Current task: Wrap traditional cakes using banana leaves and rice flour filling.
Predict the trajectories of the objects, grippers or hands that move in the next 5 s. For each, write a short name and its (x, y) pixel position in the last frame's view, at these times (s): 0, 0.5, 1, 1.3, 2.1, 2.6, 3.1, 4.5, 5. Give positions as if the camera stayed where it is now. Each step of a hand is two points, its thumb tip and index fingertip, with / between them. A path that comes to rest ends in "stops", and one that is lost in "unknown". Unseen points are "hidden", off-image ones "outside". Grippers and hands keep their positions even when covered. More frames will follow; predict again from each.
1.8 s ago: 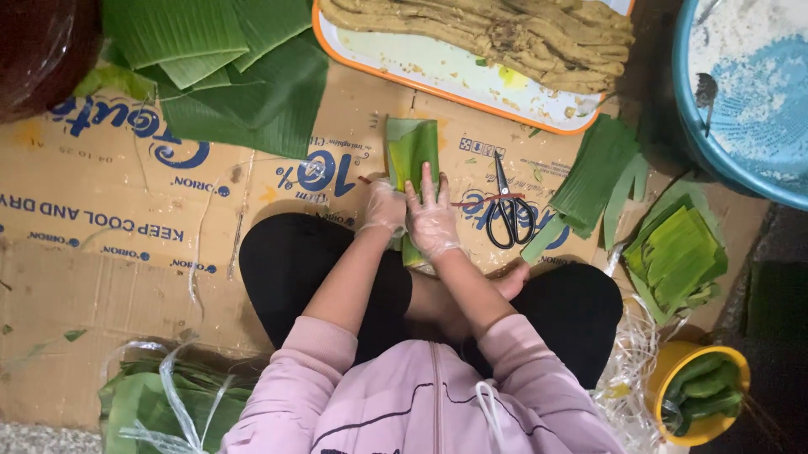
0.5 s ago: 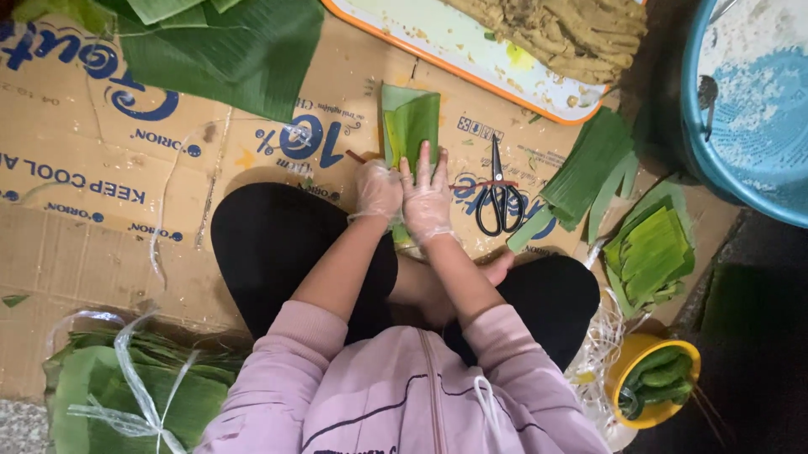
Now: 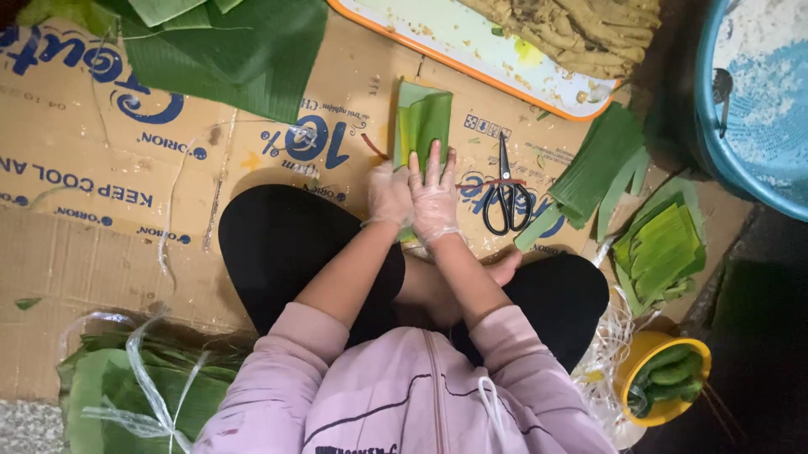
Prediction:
banana leaf cake roll: (419, 158) (427, 159) (428, 156) (427, 156) (433, 160) (437, 160) (427, 160) (447, 157) (457, 167)
red tie string: (465, 185) (465, 185) (465, 185) (465, 185) (454, 181) (456, 176) (417, 147) (441, 161) (451, 164)
left hand: (410, 168)/(414, 173) (406, 166)/(416, 171) (422, 183)/(426, 160) (422, 181)/(430, 164) (444, 185)/(442, 151) (444, 187)/(443, 143) (407, 165)/(405, 155) (434, 165)/(425, 162) (441, 174)/(455, 162)
right hand: (419, 189)/(411, 154) (420, 195)/(419, 149) (426, 200)/(435, 136) (430, 198)/(450, 137) (450, 179)/(459, 199) (463, 158)/(464, 161) (421, 164)/(420, 155) (439, 171)/(435, 164) (444, 168)/(448, 164)

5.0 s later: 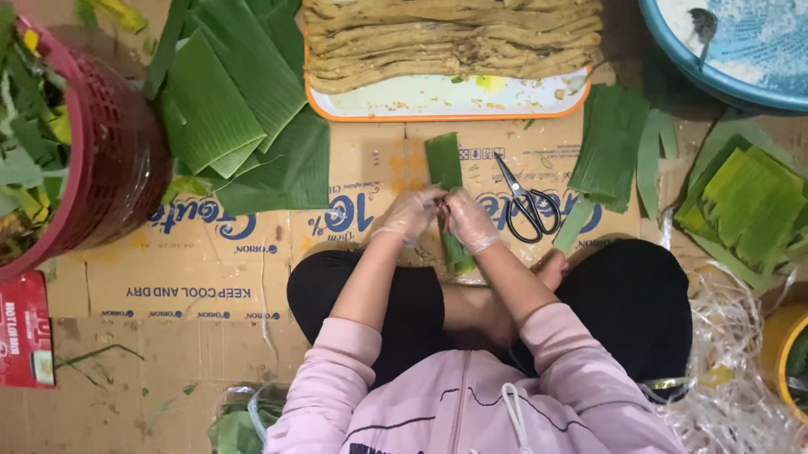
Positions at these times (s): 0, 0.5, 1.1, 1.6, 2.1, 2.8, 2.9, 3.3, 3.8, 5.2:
banana leaf cake roll: (451, 202) (448, 198) (443, 198) (440, 194) (439, 197) (435, 197) (437, 197) (430, 200) (431, 200) (436, 197)
red tie string: (442, 202) (444, 194) (451, 199) (441, 202) (430, 201) (421, 203) (421, 204) (413, 201) (416, 208) (422, 207)
left hand: (435, 213)/(445, 198) (442, 186)/(438, 194) (447, 206)/(432, 219) (439, 211)/(430, 229) (442, 210)/(434, 219) (438, 210)/(429, 218) (436, 209)/(427, 218) (442, 199)/(437, 215) (431, 210)/(432, 204) (438, 204)/(432, 204)
right hand: (443, 206)/(444, 202) (445, 206)/(445, 204) (461, 188)/(462, 195) (472, 169)/(467, 174) (450, 195)/(461, 192) (442, 201)/(442, 195) (445, 204)/(444, 198) (433, 207)/(435, 201) (443, 200)/(435, 197) (441, 202)/(446, 202)

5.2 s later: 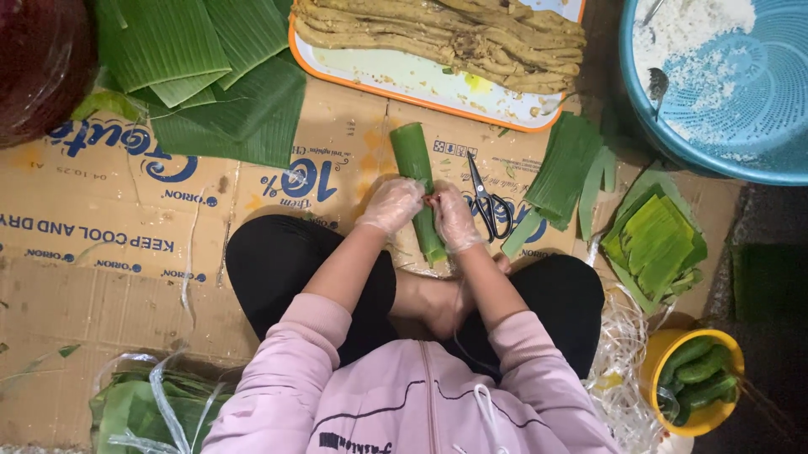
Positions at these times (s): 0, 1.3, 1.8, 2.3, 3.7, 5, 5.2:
banana leaf cake roll: (420, 193) (418, 199) (426, 192) (457, 190) (440, 226) (441, 237) (441, 229)
red tie string: (427, 199) (459, 205) (459, 205) (459, 205) (459, 205) hidden hidden
black-handled scissors: (484, 198) (484, 198) (484, 198) (484, 198) (484, 198) (484, 204) (501, 201)
left hand: (419, 201)/(413, 200) (411, 199)/(395, 207) (381, 214)/(387, 223) (412, 232)/(403, 236) (403, 230)/(388, 179) (441, 246)/(453, 221) (447, 239)/(453, 217)
right hand: (426, 199)/(432, 199) (437, 200)/(426, 174) (450, 188)/(462, 186) (472, 186)/(483, 189) (419, 232)/(440, 200) (480, 223)/(493, 219) (489, 224)/(503, 214)

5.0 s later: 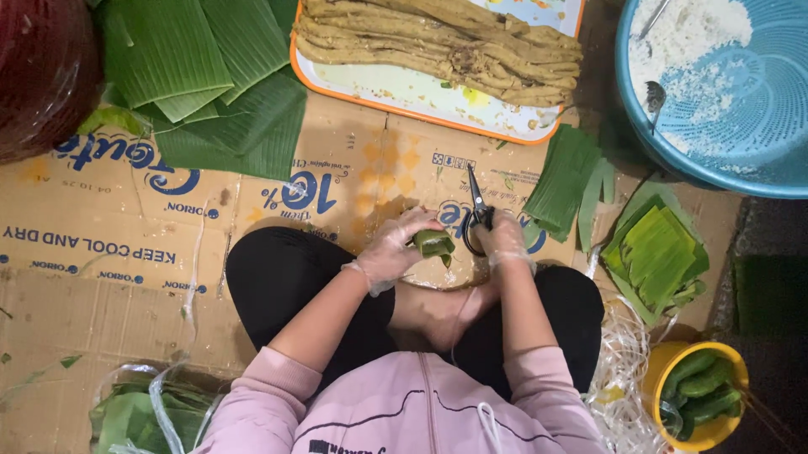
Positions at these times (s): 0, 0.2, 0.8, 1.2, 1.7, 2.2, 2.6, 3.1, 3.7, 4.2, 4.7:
banana leaf cake roll: (432, 242) (432, 235) (443, 218) (442, 216) (442, 216) (449, 224) (445, 224) (437, 231) (438, 233) (435, 236) (441, 231)
black-handled scissors: (480, 212) (496, 209) (481, 228) (479, 225) (482, 224) (472, 228) (474, 229) (500, 202) stops
left hand: (432, 252)/(443, 226) (438, 244)/(444, 223) (441, 232)/(446, 209) (437, 233)/(440, 208) (440, 233)/(440, 210) (446, 239)/(450, 217) (449, 241)/(451, 215) (446, 244)/(449, 224) (441, 250)/(441, 205) (441, 251)/(437, 210) (435, 249)/(444, 213)
right hand: (476, 231)/(489, 227) (483, 231)/(498, 221) (471, 278)/(504, 226) (475, 277)/(502, 220) (491, 249)/(509, 227) (476, 254)/(495, 226) (488, 253)/(500, 234) (503, 225)/(517, 217) (447, 251)/(441, 232) (454, 252)/(446, 233) (437, 246)/(444, 214)

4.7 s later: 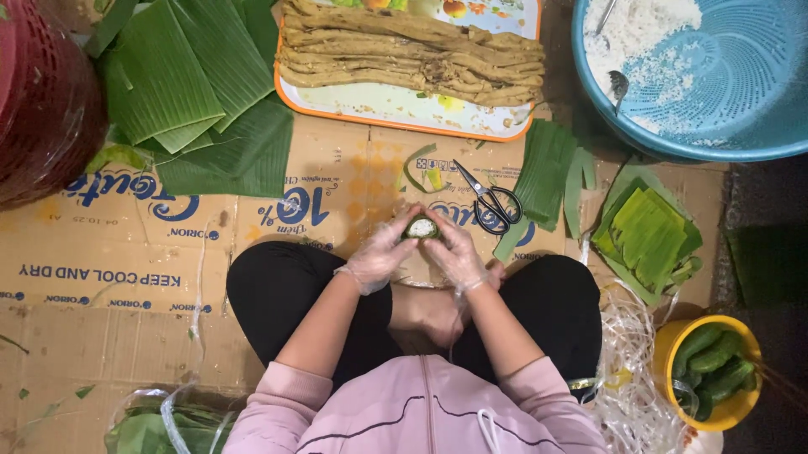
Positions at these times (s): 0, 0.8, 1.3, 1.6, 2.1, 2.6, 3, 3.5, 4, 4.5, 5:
banana leaf cake roll: (422, 228) (422, 221) (418, 219) (419, 219) (424, 223) (424, 221) (414, 213) (412, 211) (409, 209) (416, 219) (421, 221)
left hand: (418, 246)/(423, 211) (419, 222)/(422, 208) (413, 226)/(404, 201) (413, 224)/(408, 204) (415, 241)/(417, 211) (414, 234)/(416, 204) (413, 207)/(415, 195) (419, 214)/(417, 201) (411, 217)/(410, 194) (418, 227)/(411, 205) (415, 220)/(411, 203)
right hand: (420, 243)/(423, 211) (419, 217)/(422, 210) (420, 213)/(420, 206) (418, 214)/(418, 208) (424, 219)/(424, 213) (419, 219)/(416, 211) (415, 222)/(427, 211) (428, 215)/(424, 216) (413, 221)/(416, 196) (420, 219)/(416, 213) (428, 226)/(419, 211)

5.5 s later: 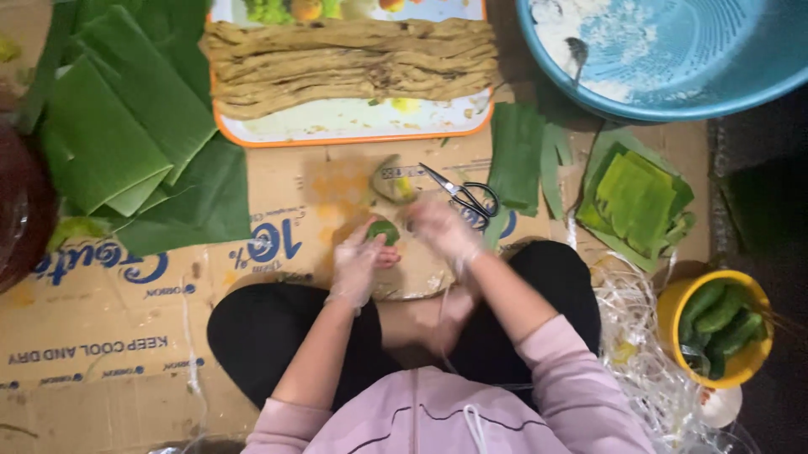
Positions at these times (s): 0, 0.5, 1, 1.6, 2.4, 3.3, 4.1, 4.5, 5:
banana leaf cake roll: (383, 233) (378, 239) (376, 247) (370, 248) (380, 242) stops
wide banana leaf strip: (515, 156) (536, 162) (385, 232) (381, 232) (382, 238) (380, 239) stops
narrow banana leaf strip: (549, 173) (549, 173) (549, 173) (549, 173) (549, 173) (549, 173) (549, 173) (555, 164) (388, 224)
left hand: (382, 240)/(370, 219) (376, 246)/(364, 225) (379, 249)/(376, 223) (372, 247)/(371, 227) (385, 258)/(355, 197) (392, 254)/(386, 219) (391, 257)/(384, 224) (385, 251)/(370, 221) (389, 251)/(369, 220)
right hand: (418, 216)/(413, 208) (526, 151)/(551, 157) (387, 234)/(393, 227) (375, 236)/(374, 223) (385, 221)/(389, 219) (398, 237)/(395, 239) (514, 167)/(530, 166) (541, 181)/(551, 184) (410, 212)/(397, 200)

